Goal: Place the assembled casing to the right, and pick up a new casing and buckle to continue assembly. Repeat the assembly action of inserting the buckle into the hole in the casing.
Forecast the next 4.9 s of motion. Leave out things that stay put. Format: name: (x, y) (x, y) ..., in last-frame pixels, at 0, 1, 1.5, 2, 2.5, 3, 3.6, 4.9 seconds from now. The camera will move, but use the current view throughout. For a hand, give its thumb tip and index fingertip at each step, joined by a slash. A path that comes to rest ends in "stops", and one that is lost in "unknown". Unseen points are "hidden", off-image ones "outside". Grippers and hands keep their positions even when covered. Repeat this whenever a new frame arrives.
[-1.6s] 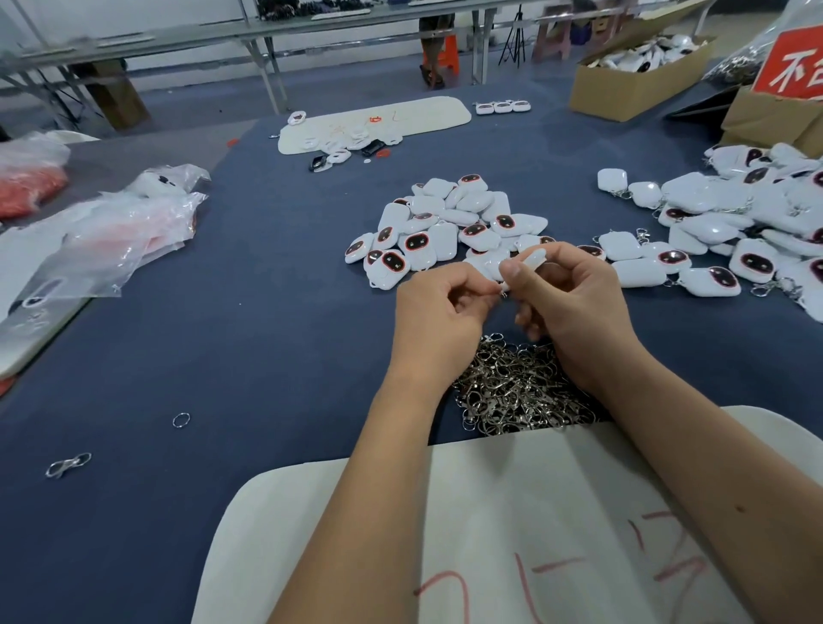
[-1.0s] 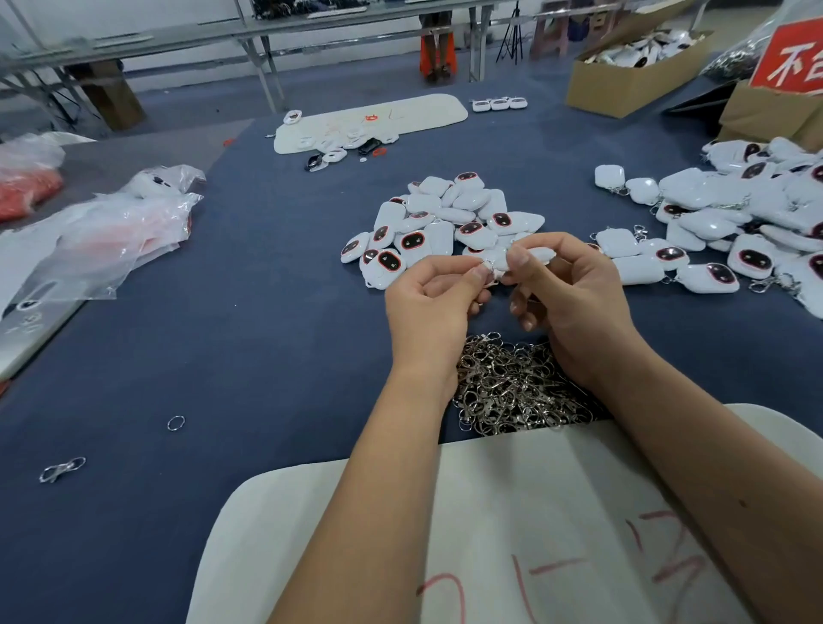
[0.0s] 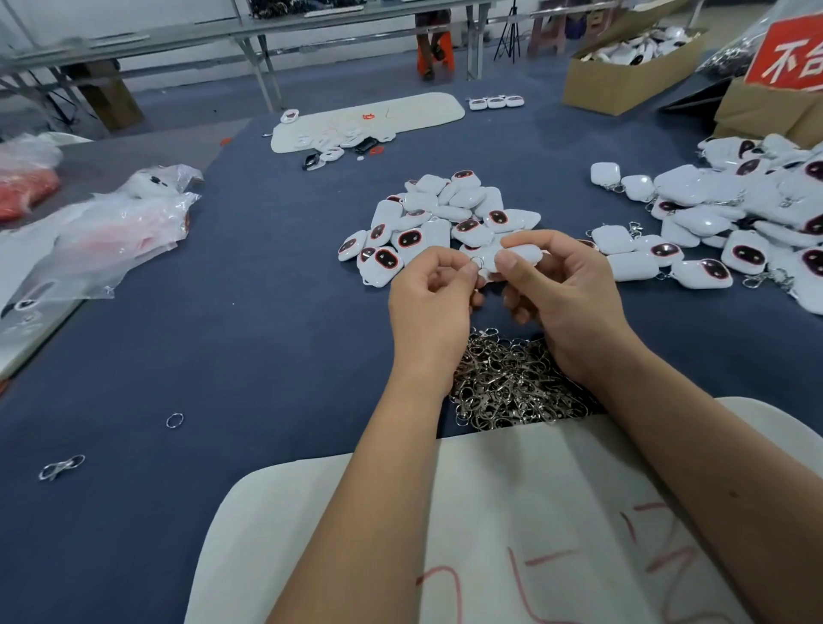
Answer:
white remote casing: (517, 257) (608, 219) stops
white remote casing: hidden (459, 291) (489, 285) (515, 275) (527, 267) (524, 297) (548, 280) (533, 290)
metal keyring buckle: (481, 277) (636, 230) stops
metal keyring buckle: hidden hidden hidden hidden hidden (470, 275) (494, 288) (479, 299)
left hand: (467, 272)/(473, 275) (467, 310)/(457, 273) (465, 305)/(466, 291) (507, 321)/(480, 328) (469, 277)/(457, 290) (464, 283)/(463, 274) (481, 299)/(482, 294) (464, 283)/(471, 279)
right hand: (498, 255)/(503, 247) (535, 256)/(535, 242) (496, 281)/(490, 269) (533, 275)/(522, 241) (517, 280)/(520, 252) (485, 277)/(484, 279) (506, 266)/(506, 278) (478, 288)/(474, 286)

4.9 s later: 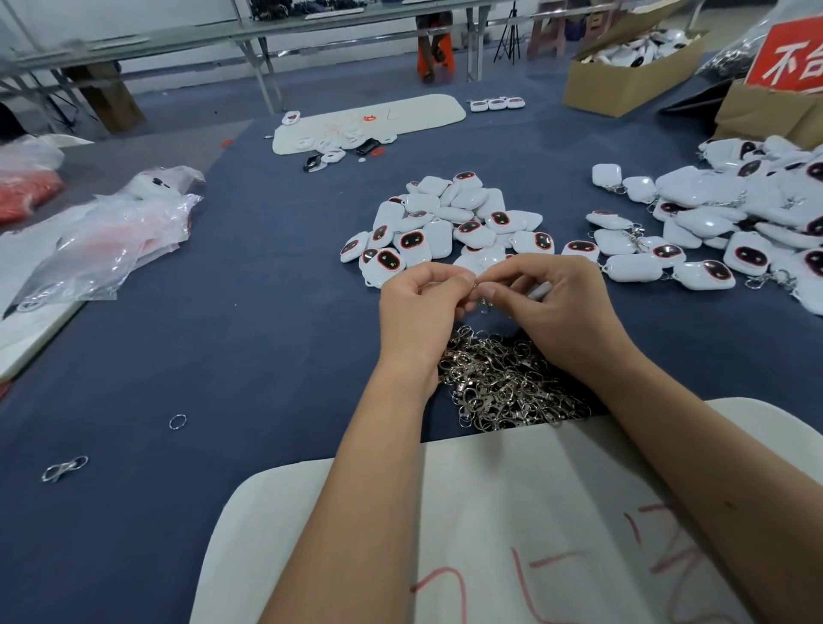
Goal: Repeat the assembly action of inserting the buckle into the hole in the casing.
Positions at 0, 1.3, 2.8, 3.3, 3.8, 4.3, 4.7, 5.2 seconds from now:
white remote casing: (536, 291) (528, 288) (531, 265) stops
metal keyring buckle: (482, 300) (495, 290) (500, 306) (503, 303) (504, 306) (497, 294) (492, 291) (497, 284)
left hand: (467, 284)/(474, 280) (473, 269)/(484, 274) (477, 303)/(490, 311) (471, 311)/(486, 308) (485, 288)/(493, 294) (486, 288)/(494, 278) (480, 283)/(493, 286) (487, 286)/(494, 281)
right hand: (480, 289)/(476, 287) (495, 269)/(491, 279) (518, 264)/(512, 264) (521, 270)/(518, 275) (525, 269)/(515, 272) (519, 262)/(514, 262) (514, 261)/(521, 264) (512, 255)/(524, 260)

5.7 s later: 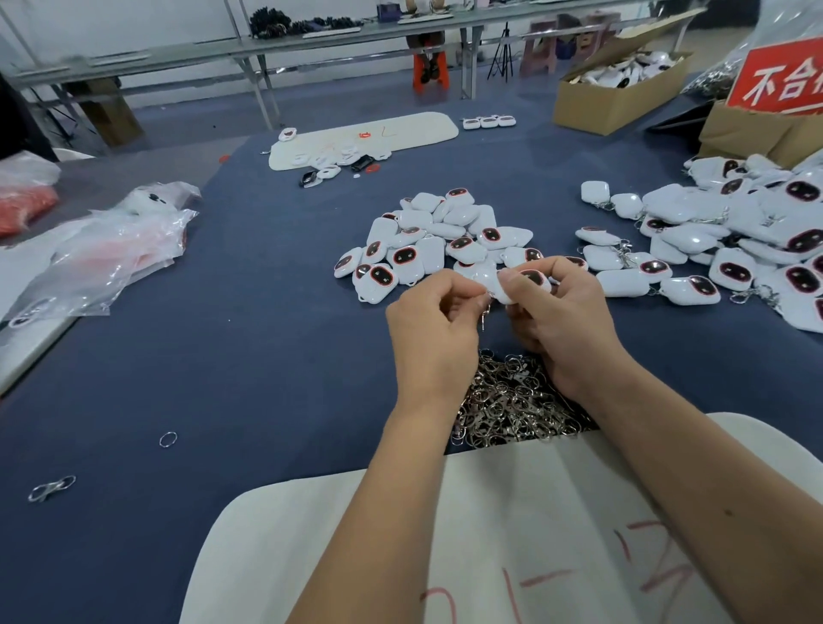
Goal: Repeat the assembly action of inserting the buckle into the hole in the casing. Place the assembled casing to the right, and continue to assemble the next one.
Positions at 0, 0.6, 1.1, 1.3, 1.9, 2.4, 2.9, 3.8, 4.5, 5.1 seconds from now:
white remote casing: (523, 284) (521, 279) (509, 279) (502, 277) (519, 271) (511, 273) (510, 274) (570, 267) stops
white remote casing: hidden hidden hidden hidden hidden hidden hidden (501, 286) (470, 298) (465, 316)
metal keyring buckle: (485, 313) (490, 294) (481, 289) (472, 286) (488, 294) (478, 282) (452, 302) hidden (579, 288) (579, 288)
left hand: (479, 301)/(488, 301) (487, 295)/(481, 280) (474, 289)/(470, 281) (466, 288)/(463, 277) (479, 298)/(487, 289) (470, 285)/(472, 275) (467, 293)/(479, 289) (493, 318)/(476, 284) (468, 315)/(465, 290) (465, 315)/(469, 294)
right hand: (502, 270)/(513, 274) (517, 251)/(517, 269) (505, 260)/(507, 269) (485, 284)/(500, 262) (505, 267)/(511, 268) (508, 265)/(498, 272) (505, 267)/(502, 268) (572, 280)/(632, 240) (494, 306)/(470, 294) (478, 310)/(467, 280)

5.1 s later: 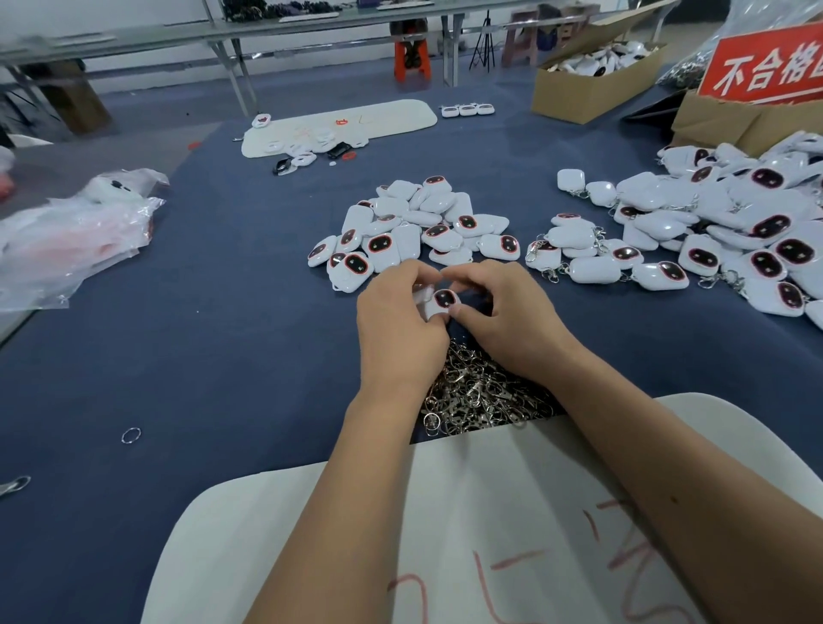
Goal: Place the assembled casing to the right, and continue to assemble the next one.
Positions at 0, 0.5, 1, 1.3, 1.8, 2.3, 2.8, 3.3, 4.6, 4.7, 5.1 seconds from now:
white remote casing: (440, 304) (462, 285) (517, 279) (492, 296) (495, 305) (498, 314) (501, 293) (506, 291) (509, 281) (507, 282) (507, 297)
metal keyring buckle: hidden hidden (445, 315) (442, 291) (458, 281) (466, 284) (446, 290) (458, 290) (460, 287) (455, 287) (462, 294)
left hand: (441, 303)/(443, 281) (426, 289)/(430, 287) (442, 288)/(436, 304) (431, 284)/(434, 286) (442, 288)/(454, 271) (448, 287)/(460, 281) (443, 290)/(434, 273) (446, 283)/(453, 278) (436, 270)/(448, 277) (436, 269)/(447, 280) (434, 284)/(448, 295)
right hand: (453, 298)/(442, 268) (474, 303)/(469, 285) (479, 264)/(508, 301) (447, 293)/(437, 302) (466, 285)/(468, 309) (472, 287)/(478, 311) (457, 287)/(450, 285) (464, 273)/(458, 280) (465, 269)/(463, 273) (462, 269)/(460, 275) (505, 252)/(495, 264)

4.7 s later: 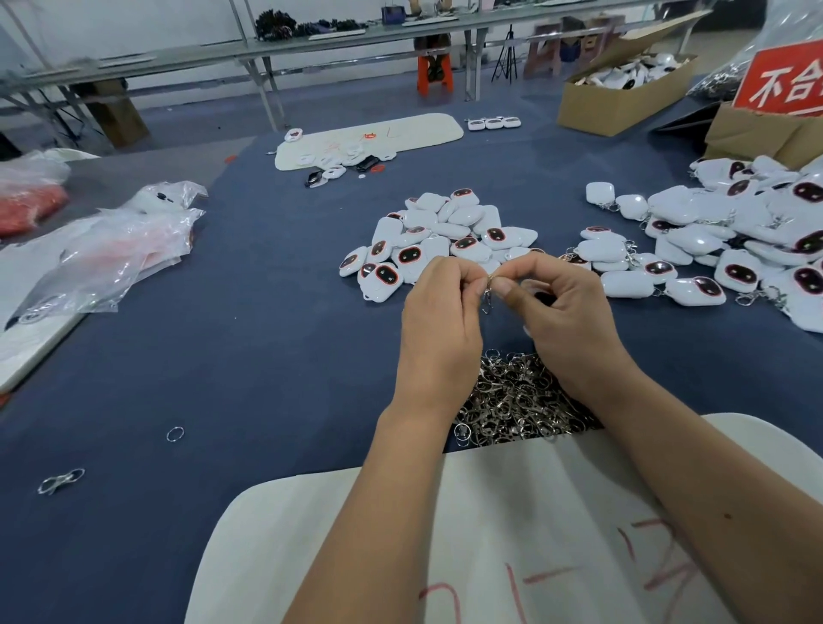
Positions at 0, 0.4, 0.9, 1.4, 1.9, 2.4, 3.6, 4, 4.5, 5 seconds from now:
white remote casing: (540, 295) (538, 310) (540, 274) (538, 286) (534, 290) (537, 283) (525, 264) (523, 264) (510, 275) (527, 261)
metal keyring buckle: (487, 299) (493, 306) (505, 330) (508, 327) (507, 324) (507, 308) (492, 281) (487, 284) (479, 305) (493, 280)
left hand: (469, 281)/(479, 292) (466, 296)/(480, 306) (479, 308)/(495, 321) (481, 311)/(495, 323) (478, 325)/(496, 322) (485, 298)/(498, 292) (488, 283)/(487, 277) (487, 284)/(479, 277) (466, 303)/(479, 306) (486, 283)/(490, 286)
right hand: (494, 281)/(492, 287) (536, 265)/(526, 276) (524, 254)/(526, 260) (517, 269)/(533, 277) (524, 277)/(514, 293) (523, 268)/(520, 275) (516, 264)/(507, 269) (515, 263)/(503, 254) (495, 279)/(491, 275) (517, 265)/(503, 248)

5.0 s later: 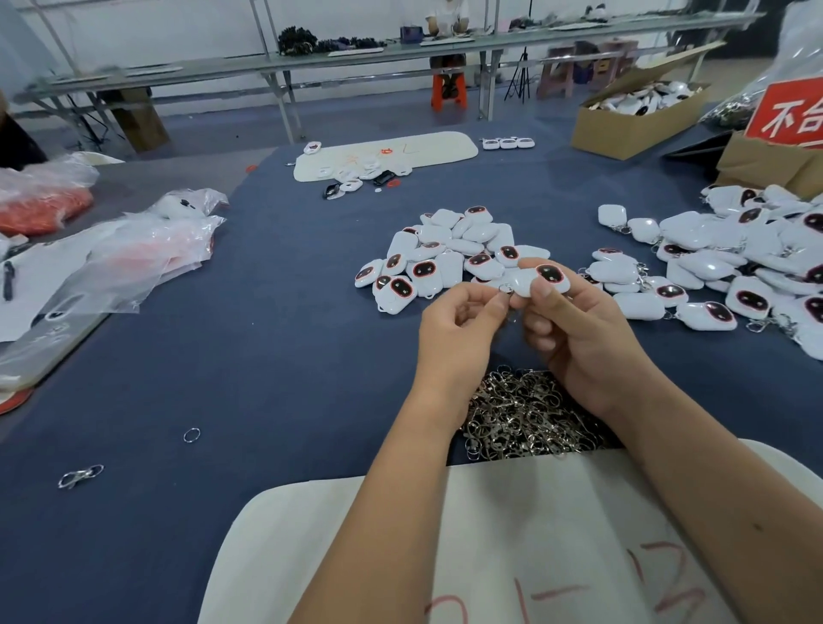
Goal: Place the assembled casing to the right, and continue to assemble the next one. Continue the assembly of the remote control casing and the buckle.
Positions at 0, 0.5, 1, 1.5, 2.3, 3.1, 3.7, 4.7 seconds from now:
white remote casing: (541, 280) (533, 290) (523, 295) (533, 286) (529, 291) (535, 290) (590, 283) (610, 311)
white remote casing: hidden hidden hidden hidden hidden hidden (465, 316) (505, 319)
metal keyring buckle: (507, 297) (498, 303) (497, 303) (496, 303) hidden (501, 317) (551, 316) hidden
left hand: (500, 300)/(503, 304) (485, 307)/(493, 306) (478, 323)/(489, 330) (485, 307)/(497, 306) (486, 318)/(498, 329) (486, 309)/(494, 313) (469, 331)/(463, 299) (495, 353)/(481, 349)
right hand: (531, 284)/(517, 267) (526, 287)/(515, 280) (506, 299)/(504, 294) (528, 283)/(512, 275) (515, 292)/(512, 294) (529, 286)/(513, 283) (564, 273)/(573, 269) (504, 301)/(502, 341)

